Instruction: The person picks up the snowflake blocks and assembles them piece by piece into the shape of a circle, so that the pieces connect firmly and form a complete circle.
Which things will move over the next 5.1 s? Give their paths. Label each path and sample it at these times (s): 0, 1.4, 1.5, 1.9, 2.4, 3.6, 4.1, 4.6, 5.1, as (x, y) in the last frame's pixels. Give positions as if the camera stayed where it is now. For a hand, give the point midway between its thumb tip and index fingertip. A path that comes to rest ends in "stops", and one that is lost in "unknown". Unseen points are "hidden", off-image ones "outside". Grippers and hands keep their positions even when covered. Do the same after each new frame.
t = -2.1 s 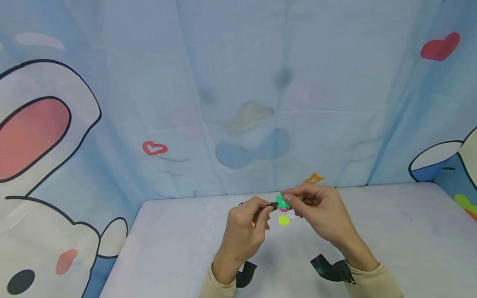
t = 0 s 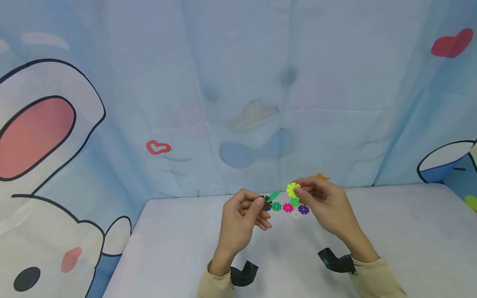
brown snowflake block: (265, 202) (279, 219) (279, 225) (269, 221) (269, 221) (276, 228) (278, 232) (280, 237) (280, 238)
green snowflake block: (274, 196) (276, 210) (279, 214) (268, 211) (268, 211) (273, 216) (276, 220) (278, 225) (278, 227)
yellow snowflake block: (293, 190) (280, 199) (277, 201) (268, 199) (265, 199) (271, 203) (275, 207) (278, 211) (279, 213)
white snowflake block: (296, 215) (296, 215) (296, 215) (296, 215) (296, 215) (291, 195) (287, 194) (286, 200) (286, 204)
left hand: (277, 199) (288, 203) (289, 203) (282, 201) (280, 199) (283, 202) (286, 204) (291, 208) (292, 208)
right hand: (305, 188) (296, 194) (294, 196) (301, 195) (309, 214) (305, 194) (303, 192) (301, 199) (300, 201)

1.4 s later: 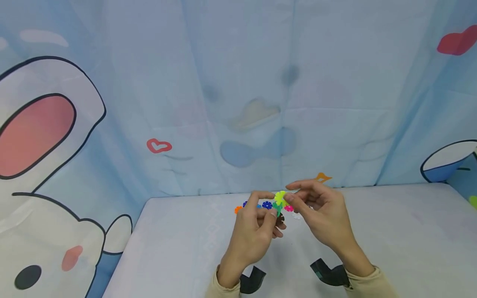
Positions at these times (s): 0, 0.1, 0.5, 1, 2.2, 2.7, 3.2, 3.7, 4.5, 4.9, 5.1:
brown snowflake block: (280, 219) (280, 225) (270, 220) (270, 220) (277, 228) (280, 232) (281, 236) (281, 238) (268, 240) (268, 240) (254, 227)
green snowflake block: (277, 209) (280, 213) (269, 210) (270, 210) (274, 215) (277, 220) (279, 225) (279, 226) (268, 228) (267, 227) (251, 216)
yellow snowflake block: (281, 199) (278, 201) (269, 199) (267, 199) (273, 203) (276, 206) (280, 211) (281, 212) (271, 215) (270, 215) (252, 204)
white snowflake block: (298, 215) (298, 215) (298, 215) (298, 215) (293, 195) (289, 193) (288, 200) (288, 203) (276, 208) (275, 207) (256, 194)
left hand: (290, 203) (291, 203) (284, 200) (281, 199) (284, 202) (288, 204) (292, 208) (293, 208) (284, 210) (283, 208) (265, 200)
right hand: (298, 193) (296, 196) (303, 194) (310, 213) (306, 194) (304, 192) (302, 198) (302, 201) (293, 205) (289, 204) (286, 195)

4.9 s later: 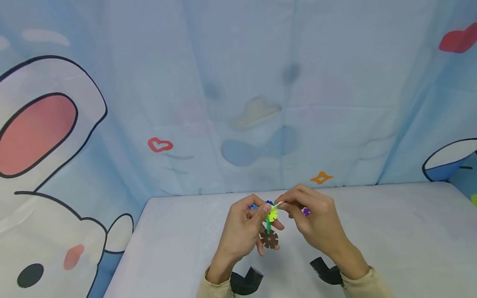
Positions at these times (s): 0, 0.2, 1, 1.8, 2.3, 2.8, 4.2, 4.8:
brown snowflake block: (269, 238) (255, 226) (254, 219) (264, 226) (266, 228) (274, 234) (271, 237) (275, 240)
green snowflake block: (268, 226) (252, 214) (249, 209) (260, 215) (264, 216) (274, 224) (272, 228) (274, 231)
yellow snowflake block: (271, 214) (253, 203) (248, 197) (258, 203) (263, 204) (275, 212) (275, 215) (279, 217)
white snowflake block: (277, 205) (257, 192) (251, 186) (262, 191) (270, 194) (282, 202) (284, 209) (285, 211)
orange snowflake block: hidden (258, 217) hidden (276, 236) (290, 195) (294, 193) (293, 197) (290, 199)
left hand: (284, 207) (266, 198) (259, 193) (270, 198) (275, 198) (285, 206) (287, 211) (289, 212)
right hand: (290, 203) (287, 194) (275, 232) (284, 233) (297, 190) (309, 189) (309, 193) (307, 196)

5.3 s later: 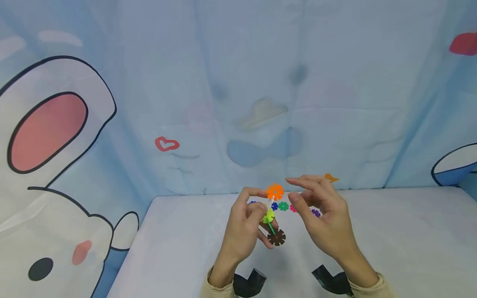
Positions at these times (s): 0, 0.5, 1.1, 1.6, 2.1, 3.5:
brown snowflake block: (277, 238) (261, 224) (275, 221) (278, 223) (278, 233) (288, 256)
green snowflake block: (271, 228) (252, 218) (264, 217) (268, 219) (269, 225) (279, 245)
yellow snowflake block: (268, 215) (242, 209) (253, 210) (258, 213) (259, 216) (272, 232)
white snowflake block: (271, 204) (241, 197) (250, 198) (255, 201) (259, 203) (274, 218)
orange snowflake block: (275, 192) (240, 186) (248, 189) (252, 190) (260, 193) (278, 207)
pink snowflake block: hidden (249, 220) (258, 226) (267, 222) (276, 218) (288, 201)
left hand: (278, 198) (258, 192) (268, 191) (267, 192) (273, 193) (292, 205)
right hand: (300, 190) (276, 216) (273, 227) unknown

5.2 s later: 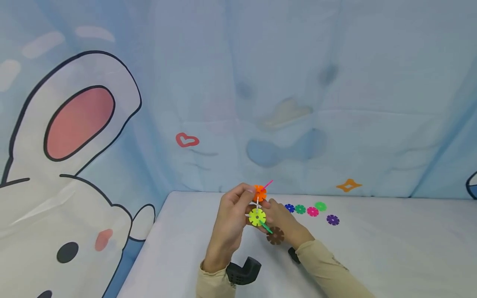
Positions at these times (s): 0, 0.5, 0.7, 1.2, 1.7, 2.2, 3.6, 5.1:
brown snowflake block: (275, 236) (277, 239) (277, 239) (280, 243) (284, 250) (273, 253) (293, 254) (299, 255)
green snowflake block: (266, 228) (269, 231) (269, 230) (271, 233) (277, 241) (269, 246) (286, 247) (292, 249)
yellow snowflake block: (257, 217) (260, 219) (260, 219) (263, 222) (269, 228) (267, 236) (280, 238) (287, 240)
white snowflake block: (258, 204) (261, 206) (261, 205) (265, 208) (272, 215) hidden (282, 226) (289, 228)
orange snowflake block: (259, 193) (263, 195) (264, 195) (268, 197) (276, 204) (276, 211) (285, 209) (292, 211)
pink snowflake block: (267, 185) (271, 188) (272, 187) (277, 190) (287, 198) (288, 208) (298, 205) (306, 207)
orange snowflake block: (268, 214) (274, 216) (276, 217) (306, 183) (305, 191) (306, 200) (321, 195) (321, 194)
left hand: (271, 192) (275, 194) (276, 195) (282, 196) (290, 203) (293, 212) (300, 210) (306, 211)

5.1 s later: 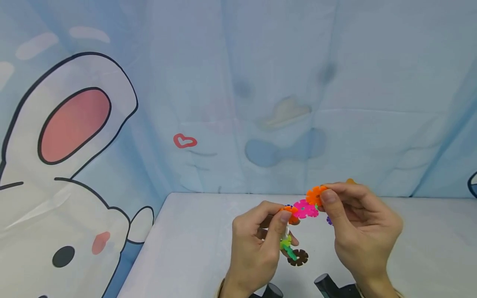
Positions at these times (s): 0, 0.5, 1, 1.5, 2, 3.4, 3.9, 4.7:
brown snowflake block: (297, 257) (298, 258) (302, 258) (284, 240) (291, 228) (305, 242) (313, 263) (312, 280)
green snowflake block: (291, 252) (291, 253) (293, 252) (272, 234) (278, 227) (293, 240) (300, 257) (298, 272)
yellow snowflake block: (285, 243) (286, 244) (286, 242) (259, 226) (265, 223) (278, 237) (284, 250) (282, 262)
white snowflake block: (288, 230) (288, 231) (286, 229) (256, 212) (258, 214) (269, 226) (276, 236) (276, 246)
orange snowflake block: (290, 213) (290, 214) (286, 212) (257, 202) (251, 205) (262, 215) (270, 224) (273, 232)
pink snowflake block: (304, 209) (305, 210) (298, 207) (260, 192) (249, 195) (263, 204) (273, 210) (278, 218)
orange snowflake block: (317, 196) (318, 199) (311, 197) (269, 181) (250, 182) (264, 191) (275, 198) (282, 205)
dark blue snowflake block: hidden hidden hidden (270, 206) (270, 206) (285, 219) (300, 190) (301, 202)
left hand: (305, 212) (304, 213) (302, 210) (272, 189) (264, 192) (281, 193) (289, 198) (294, 205)
right hand: (338, 189) (335, 191) (327, 194) (303, 182) (283, 215) (287, 220) (310, 190) (310, 197)

